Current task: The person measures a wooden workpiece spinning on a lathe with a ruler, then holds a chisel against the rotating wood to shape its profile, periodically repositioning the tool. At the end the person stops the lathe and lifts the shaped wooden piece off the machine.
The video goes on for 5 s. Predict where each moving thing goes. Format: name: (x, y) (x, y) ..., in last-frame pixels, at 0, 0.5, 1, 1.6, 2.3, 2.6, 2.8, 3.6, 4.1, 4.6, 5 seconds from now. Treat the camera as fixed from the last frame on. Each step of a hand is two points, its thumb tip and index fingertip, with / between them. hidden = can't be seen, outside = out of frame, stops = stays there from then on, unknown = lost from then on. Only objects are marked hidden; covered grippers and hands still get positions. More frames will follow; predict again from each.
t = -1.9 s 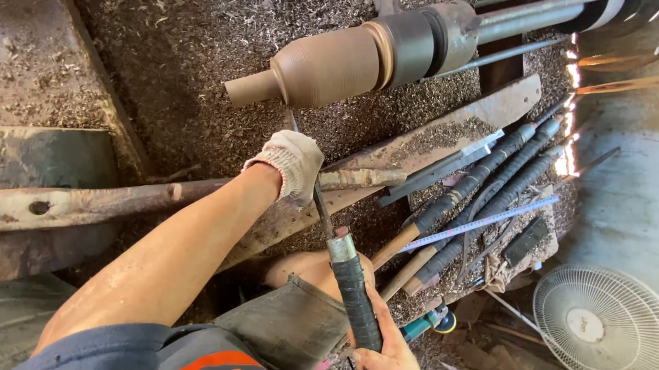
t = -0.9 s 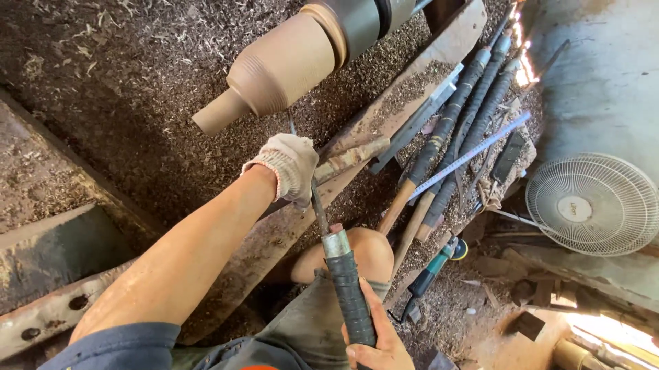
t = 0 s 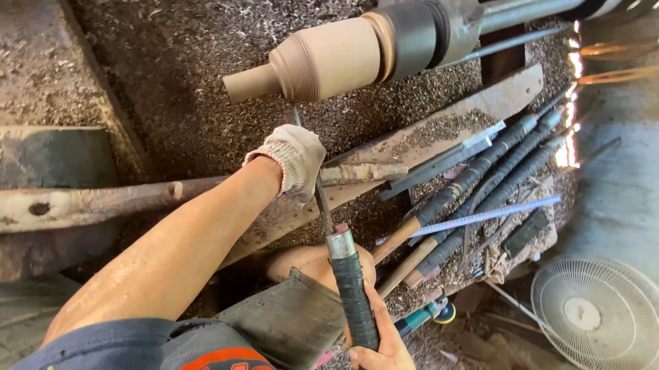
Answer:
long chisel with black-wrapped handle: (339, 238) (337, 237) (325, 244) (336, 244) (334, 248) (336, 245) (340, 245) (332, 246) (318, 254) (330, 248) (340, 242)
right hand: (354, 355)/(364, 284) (344, 359)/(361, 285) (313, 367)/(342, 295) (339, 368)/(359, 295) outside/(353, 301) (346, 364)/(363, 295) (356, 364)/(370, 290) outside/(352, 302) outside/(334, 307) outside/(356, 299) (358, 360)/(370, 289)

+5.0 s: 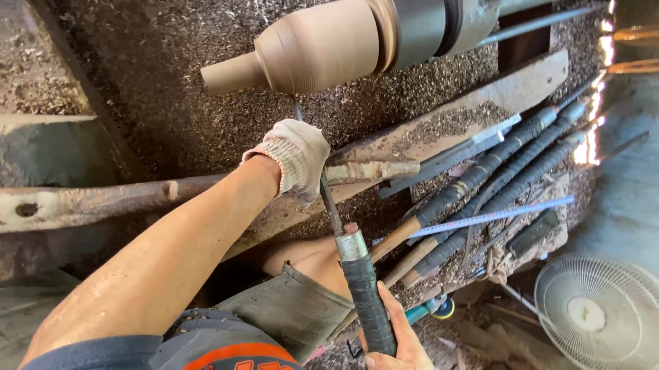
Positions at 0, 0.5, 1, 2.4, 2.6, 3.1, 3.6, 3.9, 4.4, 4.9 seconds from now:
long chisel with black-wrapped handle: (349, 241) (345, 260) (300, 256) (317, 247) (317, 245) (314, 248) (300, 254) (300, 251) (308, 249) (321, 246)
left hand: (300, 201)/(298, 171) (317, 175)/(321, 150) (295, 194)/(307, 171) (284, 203)/(279, 175) (284, 204)/(280, 175) (282, 205)/(281, 174) (283, 207)/(287, 175) (280, 206)/(283, 173) (280, 206)/(278, 173) (286, 212)/(283, 174)
right hand: (366, 359)/(378, 287) (370, 347)/(366, 317) unknown

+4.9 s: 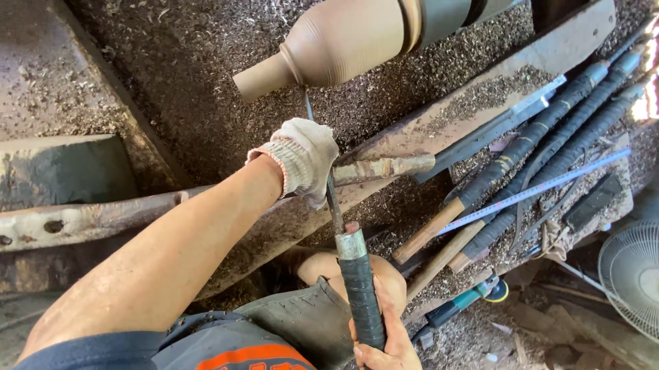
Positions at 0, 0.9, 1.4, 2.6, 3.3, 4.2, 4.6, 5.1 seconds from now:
long chisel with black-wrapped handle: (349, 239) (338, 245) (333, 249) (356, 236) (356, 238) (330, 253) (334, 248) (348, 240)
right hand: (358, 350)/(375, 277) (330, 366)/(361, 294) (311, 367)/(350, 293) (369, 344)/(383, 272) (373, 352)/(387, 277) outside/(347, 298) (323, 369)/(359, 294) (360, 361)/(382, 287)

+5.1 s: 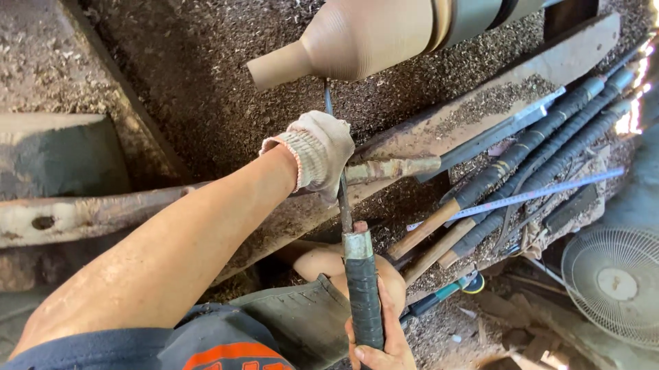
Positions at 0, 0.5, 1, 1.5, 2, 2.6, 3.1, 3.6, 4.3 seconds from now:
long chisel with black-wrapped handle: (356, 238) (366, 234) (367, 234) (359, 242) (351, 257) (357, 257) (361, 246) (358, 243) (344, 250)
left hand: (324, 204)/(323, 164) (329, 206)/(324, 164) (331, 204)/(327, 163) (324, 209)/(326, 165) (326, 205)/(342, 170) (338, 171)/(338, 157) (331, 187)/(333, 164) (332, 193)/(334, 164) (328, 195)/(337, 170)
right hand: (361, 352)/(381, 282) (376, 339)/(384, 264) (379, 337)/(388, 261) (360, 357)/(380, 283) outside/(369, 312) outside/(396, 305) (387, 354)/(390, 278) (375, 347)/(385, 273) (342, 367)/(368, 290)

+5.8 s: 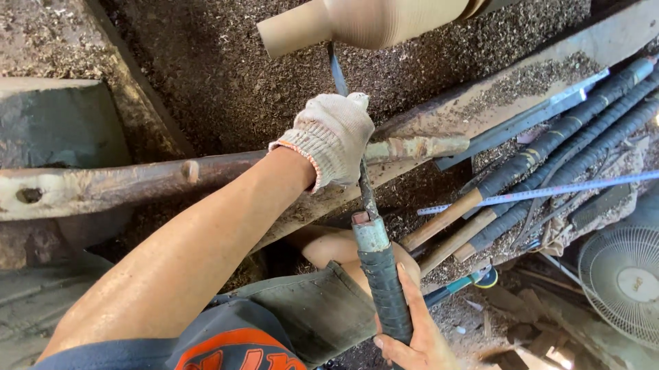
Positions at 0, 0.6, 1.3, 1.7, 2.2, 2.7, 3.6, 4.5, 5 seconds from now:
long chisel with black-wrapped handle: (369, 228) (369, 229) (351, 236) (365, 256) (394, 242) (389, 242) (384, 239) (372, 244) (361, 240)
left hand: (348, 169)/(347, 134) (346, 170)/(342, 137) (341, 169)/(349, 152) (367, 152)/(382, 119) (365, 177)/(360, 147) (364, 174)/(363, 152) (355, 169)/(356, 148) (357, 174)/(360, 150) (351, 173)/(360, 152)
right hand: (379, 343)/(398, 265) (380, 343)/(397, 264) (335, 363)/(370, 284) outside/(387, 308) (412, 369)/(423, 281) (397, 363)/(418, 290) (392, 356)/(413, 280) (363, 361)/(395, 298) (345, 362)/(377, 294)

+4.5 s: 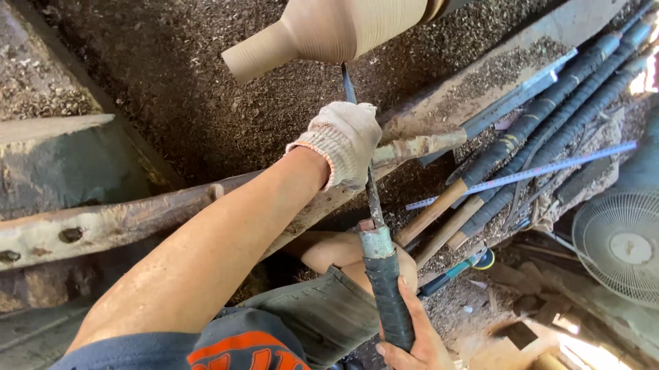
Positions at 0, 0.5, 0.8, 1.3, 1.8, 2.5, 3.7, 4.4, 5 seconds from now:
long chisel with black-wrapped handle: (375, 235) (365, 233) (374, 233) (391, 223) (391, 224) (361, 235) (393, 216) (382, 224) (361, 230)
left hand: (353, 172)/(352, 149) (348, 172)/(353, 151) (349, 173)/(347, 150) (354, 179)/(348, 151) (351, 181)/(345, 152) (343, 182)/(349, 150) (353, 177)/(344, 145) (351, 173)/(350, 143) (346, 180)/(356, 144)
right hand: (381, 346)/(402, 283) (365, 349)/(386, 282) (382, 348)/(398, 281) (421, 328)/(425, 261) (421, 332)/(422, 262) (357, 348)/(381, 287) (422, 320)/(425, 255) (393, 330)/(408, 266) (347, 339)/(377, 279)

